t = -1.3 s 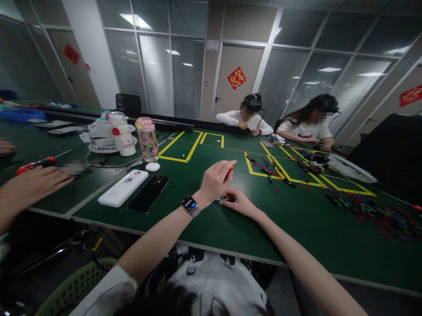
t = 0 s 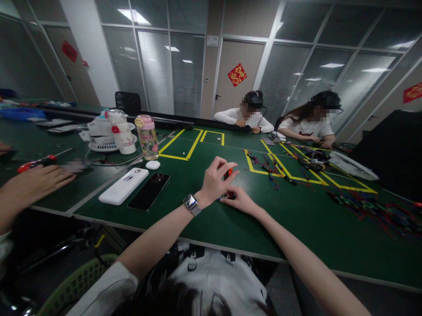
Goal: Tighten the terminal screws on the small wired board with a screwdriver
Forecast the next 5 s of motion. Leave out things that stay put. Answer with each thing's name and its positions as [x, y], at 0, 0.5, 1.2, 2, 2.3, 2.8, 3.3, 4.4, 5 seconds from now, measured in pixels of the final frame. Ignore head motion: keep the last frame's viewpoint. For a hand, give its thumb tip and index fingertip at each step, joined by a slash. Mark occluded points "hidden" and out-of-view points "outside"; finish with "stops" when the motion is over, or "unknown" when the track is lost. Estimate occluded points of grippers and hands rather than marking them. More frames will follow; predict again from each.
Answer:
left hand: [237, 171]/[236, 165] [236, 169]/[236, 163] [227, 162]/[235, 158] [229, 164]/[236, 158] [230, 164]/[235, 162] [233, 167]/[234, 164] [232, 165]/[233, 161] [231, 165]/[235, 154] [231, 166]/[236, 155]

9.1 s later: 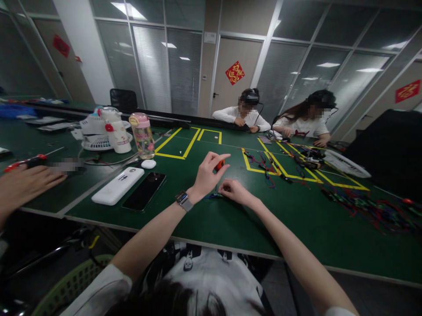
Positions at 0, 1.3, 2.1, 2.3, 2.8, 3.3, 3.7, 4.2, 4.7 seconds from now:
small wired circuit board: [217, 194] [219, 195] [220, 196] [219, 196] [221, 193] [218, 192] [221, 195] [263, 212] [324, 205]
right hand: [220, 192]/[219, 194] [222, 197]/[220, 196] [224, 198]/[222, 198] [224, 197]/[222, 197] [224, 190]/[221, 192] [220, 192]/[218, 193] [221, 198]/[220, 195] [264, 214]/[264, 213] [322, 206]/[323, 209]

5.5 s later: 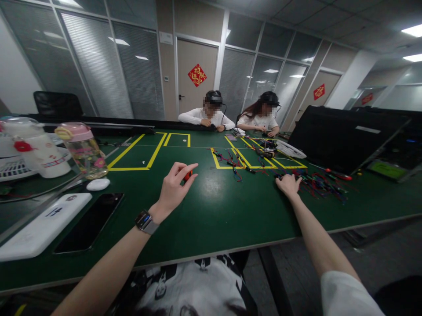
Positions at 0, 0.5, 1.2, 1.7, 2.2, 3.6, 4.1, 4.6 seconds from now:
small wired circuit board: hidden hidden hidden hidden [264, 165] [216, 183] [192, 205] [196, 206]
right hand: [277, 179]/[280, 182] [281, 178]/[288, 177] [285, 178]/[292, 178] [284, 175]/[287, 175] [265, 166]/[261, 164] [219, 185]/[218, 182] [195, 206]/[192, 204] [194, 208]/[194, 205]

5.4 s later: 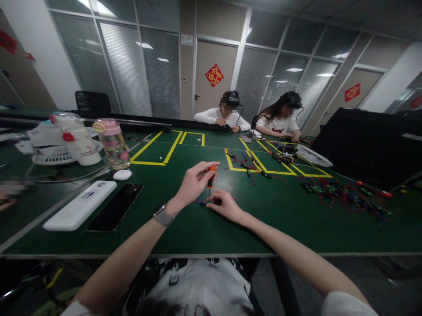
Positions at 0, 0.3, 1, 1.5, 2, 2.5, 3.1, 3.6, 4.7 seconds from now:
left hand: [213, 171]/[220, 165] [221, 174]/[221, 169] [213, 170]/[216, 167] [206, 166]/[213, 160] [211, 171]/[212, 169] [212, 171]/[214, 164] [215, 174]/[217, 168] [210, 170]/[217, 163] [211, 171]/[214, 167]

